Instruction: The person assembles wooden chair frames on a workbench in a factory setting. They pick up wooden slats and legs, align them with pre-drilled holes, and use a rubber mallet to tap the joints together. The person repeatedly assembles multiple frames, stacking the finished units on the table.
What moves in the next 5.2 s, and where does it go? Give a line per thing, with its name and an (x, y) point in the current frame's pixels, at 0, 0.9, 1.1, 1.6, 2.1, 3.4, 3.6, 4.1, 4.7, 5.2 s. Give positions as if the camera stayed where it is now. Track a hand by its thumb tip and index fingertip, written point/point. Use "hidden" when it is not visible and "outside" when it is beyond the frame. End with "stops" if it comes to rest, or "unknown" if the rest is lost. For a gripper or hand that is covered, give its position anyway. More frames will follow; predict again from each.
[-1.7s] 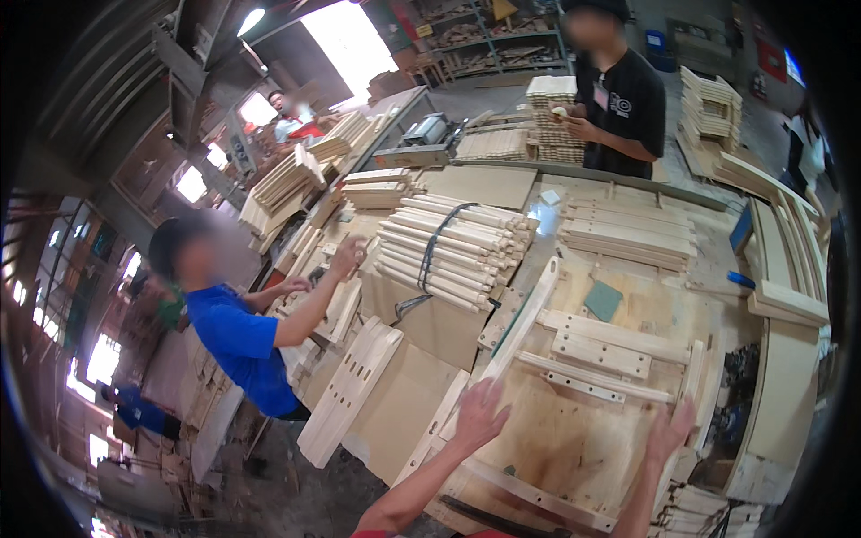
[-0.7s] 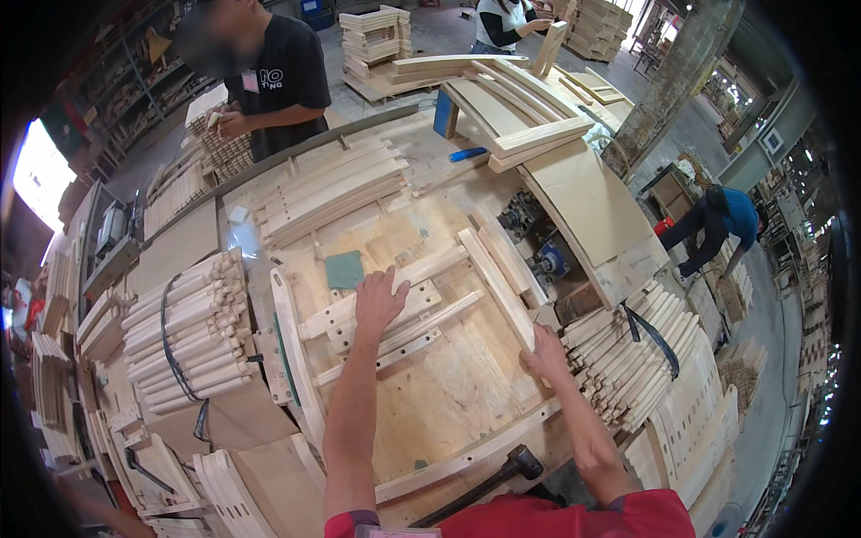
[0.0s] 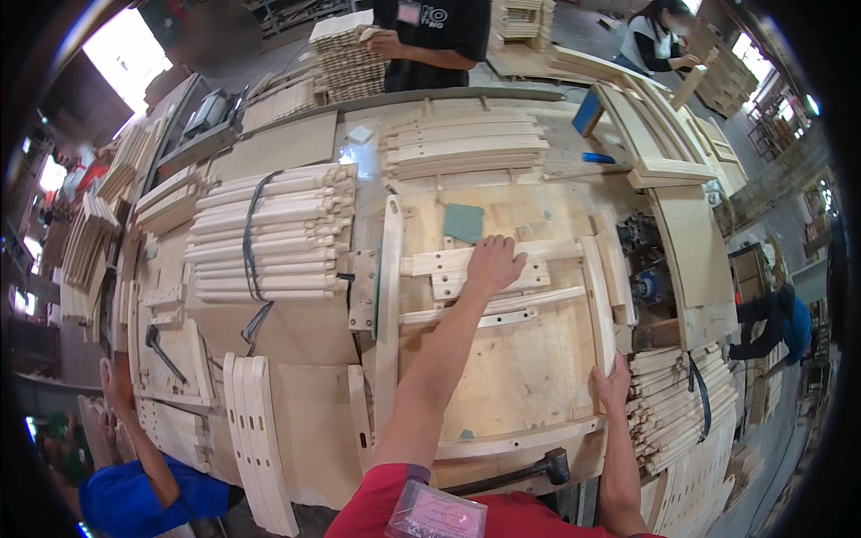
wooden chair frame: (495, 305) (489, 300) (494, 325) (475, 325) (481, 328) (490, 322) stops
left hand: (524, 254)/(507, 245) (599, 306)/(596, 275) (562, 327)/(555, 297) (538, 324)/(530, 309) (541, 327)/(531, 313) (539, 325)/(530, 313) (539, 326)/(530, 314) (515, 285)/(496, 252) (523, 281)/(494, 251) (505, 279)/(480, 264)
right hand: (597, 369)/(608, 346) (628, 366)/(649, 344) (611, 383)/(625, 362) (600, 380)/(612, 358) (599, 383)/(611, 359) (592, 385)/(605, 363) (590, 385)/(603, 363) stops

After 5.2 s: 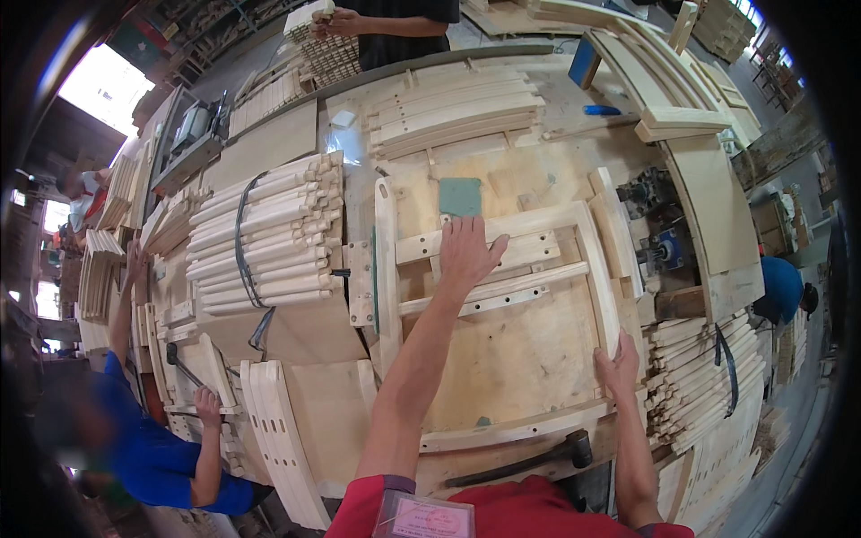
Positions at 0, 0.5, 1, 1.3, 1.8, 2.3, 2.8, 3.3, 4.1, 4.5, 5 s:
green square pad: (460, 196) (460, 196) (460, 196) (460, 196) (460, 196) (460, 196) (435, 158) (368, 247) stops
left hand: (505, 237)/(479, 223) (498, 240)/(471, 218) (504, 237)/(480, 222) (485, 233)/(464, 209) (479, 414)/(471, 406) (414, 229)/(406, 209) (436, 162)/(427, 159) (369, 245)/(358, 247) (372, 249)/(360, 252) stops
right hand: (599, 352)/(615, 326) (599, 354)/(614, 328) (597, 353)/(615, 328) (593, 315)/(618, 285) (480, 278)/(462, 210) (467, 286)/(469, 216) (475, 288)/(479, 221) (449, 235)/(470, 228) stops

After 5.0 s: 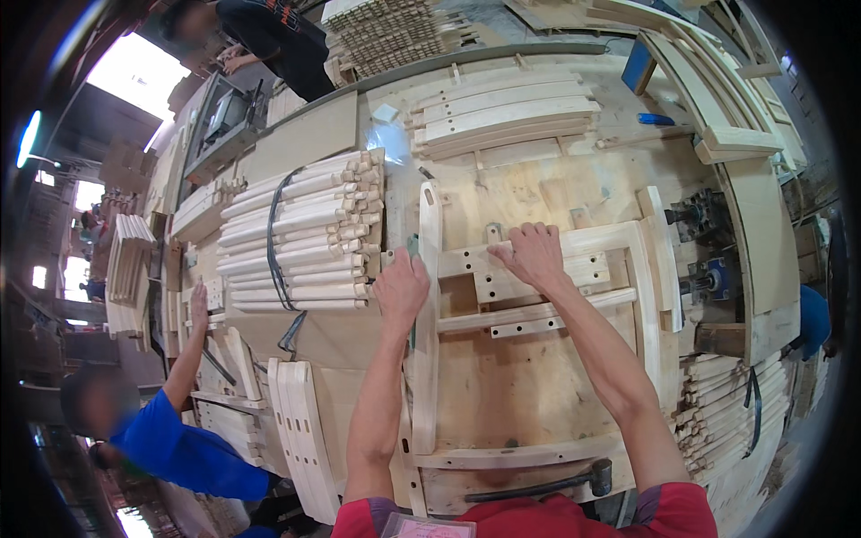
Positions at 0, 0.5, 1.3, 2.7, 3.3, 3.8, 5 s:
green square pad: (412, 253) (413, 251) (413, 252) (410, 260) (411, 265) (412, 265) (435, 281)
left hand: (415, 257)/(405, 259) (416, 262)/(409, 257) (415, 261)/(401, 262) (404, 271)/(387, 266) (414, 269)/(402, 267) (409, 268)/(395, 266) (426, 274)/(413, 264)
right hand: (492, 247)/(514, 239) (495, 242)/(517, 234) (491, 247)/(512, 240) (481, 250)/(505, 238) (485, 246)/(510, 235) (483, 247)/(508, 236) (477, 255)/(484, 239)

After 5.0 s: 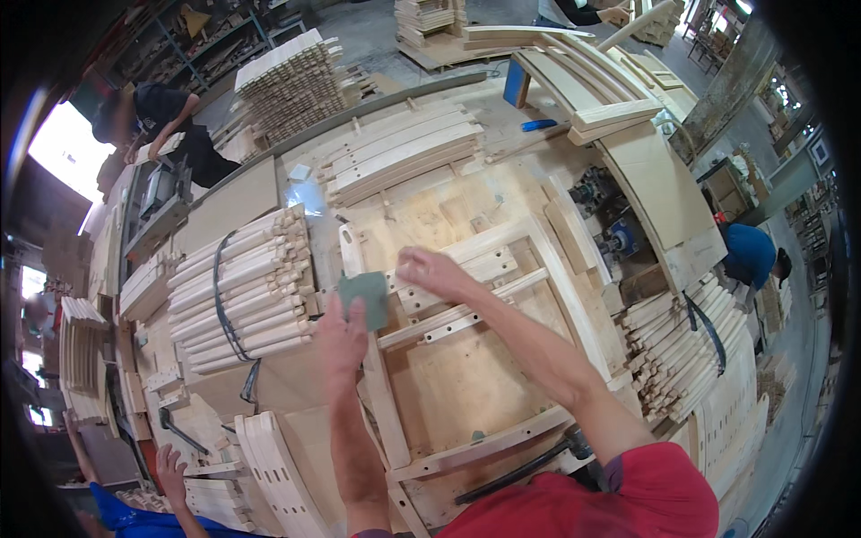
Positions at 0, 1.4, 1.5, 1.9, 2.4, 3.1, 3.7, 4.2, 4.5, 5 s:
wooden chair frame: (461, 311) (480, 305) (479, 306) (473, 307) (472, 308) (470, 309) (465, 309) stops
green square pad: (363, 300) (563, 257) (562, 258) (569, 259) (564, 261) (574, 260) (573, 258) (506, 244) (349, 279) (337, 274)
left hand: (355, 299)/(344, 296) (457, 301)/(424, 252) (456, 301)/(423, 252) (460, 298)/(429, 249) (456, 300)/(423, 252) (471, 295)/(436, 247) (470, 294)/(433, 249) (459, 272)/(453, 254) (353, 288)/(343, 291) (341, 282)/(332, 282)
right hand: (395, 274)/(399, 261) (566, 250)/(573, 253) (565, 250)/(572, 254) (570, 253)/(578, 255) (566, 262)/(573, 258) (574, 257)/(584, 254) (572, 256)/(583, 254) (523, 238)/(526, 242) (417, 263)/(424, 250) (408, 271)/(428, 264)

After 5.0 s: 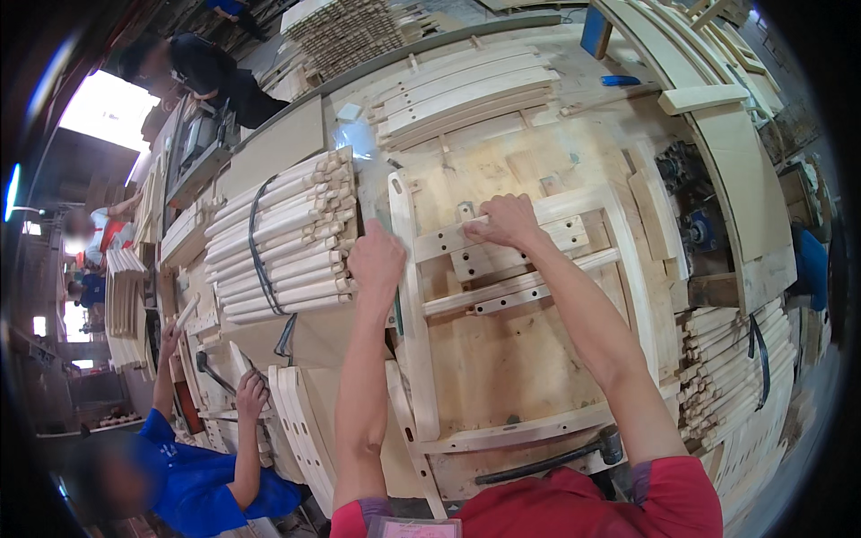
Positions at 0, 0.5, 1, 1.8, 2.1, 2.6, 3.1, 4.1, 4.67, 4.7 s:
wooden chair frame: (518, 284) (519, 284) (519, 280) (516, 284) (517, 285) (514, 277) (520, 258) (565, 392) (663, 106) (688, 93)
green square pad: (385, 226) (387, 225) (382, 218) (380, 217) (381, 218) (372, 312) (368, 396) hidden hidden hidden
left hand: (389, 235)/(379, 234) (389, 233)/(378, 233) (381, 223)/(371, 218) (382, 223)/(371, 220) (383, 224)/(372, 222) (384, 235)/(376, 229) (419, 386)/(389, 384) (431, 376)/(402, 375) (374, 238)/(323, 190) (364, 216)/(304, 160)
right hand: (465, 228)/(488, 222) (468, 226)/(491, 224) (463, 226)/(483, 221) (463, 226)/(483, 222) (463, 226)/(482, 221) (457, 228)/(475, 217) (619, 307)/(644, 288) (703, 383)/(716, 375) (762, 318)/(757, 300) (766, 288)/(760, 276)

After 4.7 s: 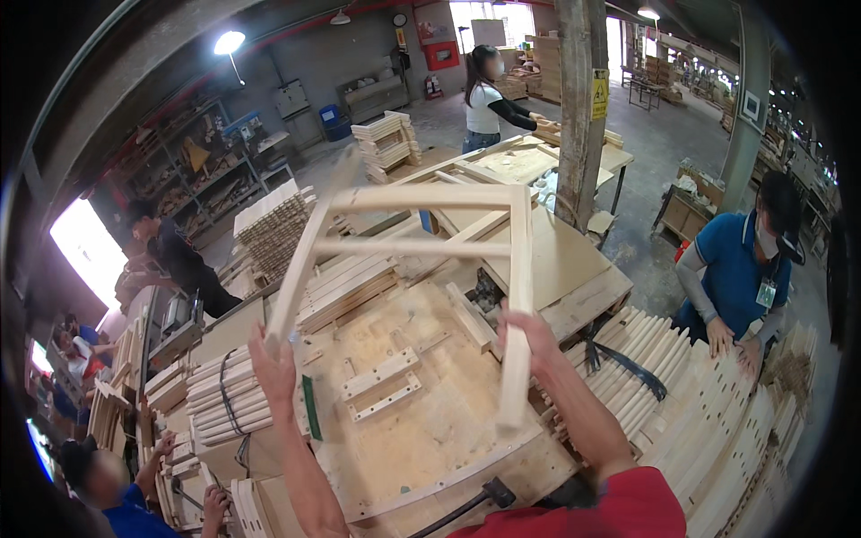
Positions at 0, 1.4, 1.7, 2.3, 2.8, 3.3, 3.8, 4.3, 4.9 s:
wooden chair frame: (414, 247) (480, 194) stops
bunch of curved slotted wooden legs: (737, 457) (737, 457) (737, 457) (733, 474) (713, 505) (718, 517) outside outside outside
left hand: (278, 343)/(257, 320) (423, 443)/(422, 431) (498, 453)/(504, 435) (664, 528)/(663, 507) outside outside outside outside outside
right hand: (503, 311)/(501, 309) (515, 400)/(528, 377) (609, 485)/(626, 468) (695, 537)/(708, 534) outside outside outside outside outside

